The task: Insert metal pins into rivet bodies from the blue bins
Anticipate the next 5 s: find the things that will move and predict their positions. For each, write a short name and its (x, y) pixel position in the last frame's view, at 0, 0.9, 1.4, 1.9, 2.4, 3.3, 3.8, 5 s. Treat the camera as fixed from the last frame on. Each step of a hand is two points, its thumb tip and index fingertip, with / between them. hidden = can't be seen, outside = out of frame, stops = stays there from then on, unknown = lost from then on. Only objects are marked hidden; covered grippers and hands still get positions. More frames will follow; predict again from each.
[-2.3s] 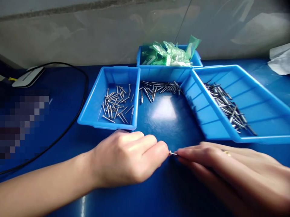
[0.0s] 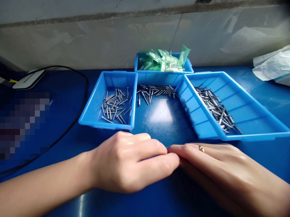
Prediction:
silver blind rivet with pin: hidden (170, 154) (169, 160) (178, 168) (172, 160) (174, 150) (179, 159) hidden
left hand: (168, 158)/(172, 162) (162, 150)/(158, 158) (161, 152)/(147, 167) (169, 161)/(174, 163) (166, 159)/(155, 163) (164, 151)/(149, 159) (165, 154)/(148, 163) (153, 151)/(155, 161)
right hand: (185, 154)/(185, 177) (185, 151)/(185, 175) (191, 161)/(185, 174) (185, 150)/(184, 175) unknown

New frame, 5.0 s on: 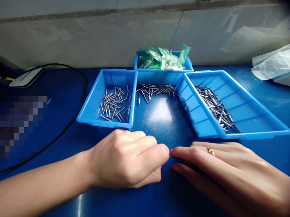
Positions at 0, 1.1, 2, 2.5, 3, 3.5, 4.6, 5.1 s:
silver blind rivet with pin: hidden (177, 169) (173, 153) (182, 158) (179, 162) (178, 172) (182, 159) (180, 165)
left hand: (153, 150)/(155, 159) (166, 161)/(172, 161) (160, 154)/(169, 156) (167, 156)/(149, 161) (170, 161)/(151, 163) (179, 199)/(193, 180) (162, 152)/(156, 156) (164, 152)/(162, 154)
right hand: (178, 158)/(185, 177) (187, 155)/(182, 174) (189, 148)/(187, 175) unknown

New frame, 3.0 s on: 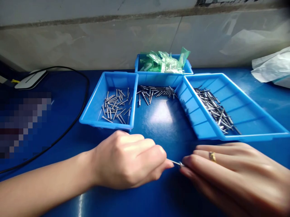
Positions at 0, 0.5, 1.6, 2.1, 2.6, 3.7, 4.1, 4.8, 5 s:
silver blind rivet with pin: (179, 163) (178, 173) (182, 161) (180, 166) (180, 164) (181, 157) hidden hidden hidden
left hand: (170, 162)/(152, 164) (179, 199)/(193, 181) (162, 153)/(157, 157) (164, 153)/(162, 155) (174, 178)/(174, 167) (163, 152)/(151, 158) (163, 151)/(143, 163) (153, 151)/(139, 164) (151, 149)/(140, 163)
right hand: (183, 161)/(196, 189) (180, 170)/(184, 194) unknown

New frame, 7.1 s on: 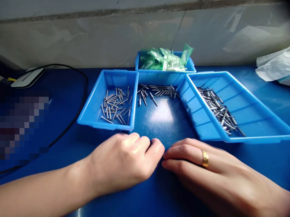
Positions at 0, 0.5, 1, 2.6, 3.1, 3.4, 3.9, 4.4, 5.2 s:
silver blind rivet with pin: hidden hidden (169, 155) (171, 150) (170, 153) (170, 154) (171, 156) (172, 157) (168, 156)
left hand: (147, 145)/(152, 147) (153, 149)/(148, 161) (161, 151)/(151, 155) (163, 150)/(144, 160) (168, 152)/(163, 142) (162, 154)/(167, 158) (158, 149)/(155, 157) (166, 156)/(160, 161) (166, 154)/(151, 159)
right hand: (178, 160)/(169, 178) (180, 154)/(169, 165) (178, 151)/(171, 161) (180, 149)/(180, 167) (193, 151)/(183, 173) (191, 152)/(181, 177) (179, 156)/(183, 174) (186, 154)/(183, 178) (185, 156)/(189, 181)

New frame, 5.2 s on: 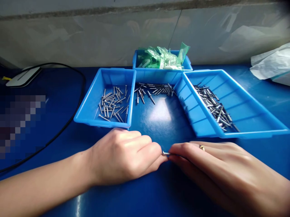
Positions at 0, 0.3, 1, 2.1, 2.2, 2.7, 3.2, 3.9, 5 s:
silver blind rivet with pin: (165, 153) (166, 150) (167, 152) (165, 149) (165, 149) (169, 151) (168, 153) (169, 156) (170, 147)
left hand: (163, 150)/(148, 157) (156, 145)/(143, 163) (165, 152)/(146, 160) (159, 145)/(150, 152) (159, 145)/(149, 153) (166, 154)/(148, 160) (160, 154)/(148, 160) (163, 156)/(150, 160) (158, 147)/(147, 152)
right hand: (182, 152)/(185, 176) (175, 161)/(182, 170) (186, 148)/(180, 173) (185, 149)/(187, 176) (186, 148)/(185, 172) (189, 152)/(185, 174) (189, 154)/(191, 178) unknown

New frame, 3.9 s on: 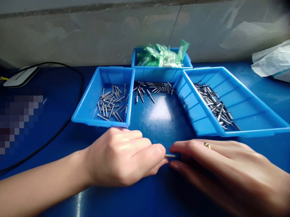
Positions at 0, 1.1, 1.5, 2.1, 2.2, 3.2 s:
silver blind rivet with pin: (169, 156) (170, 146) (171, 151) hidden hidden (170, 153)
left hand: (163, 155)/(150, 160) (158, 146)/(146, 152) (166, 156)/(161, 153) (163, 155)/(159, 161) (166, 160)/(165, 165) (163, 153)/(159, 158)

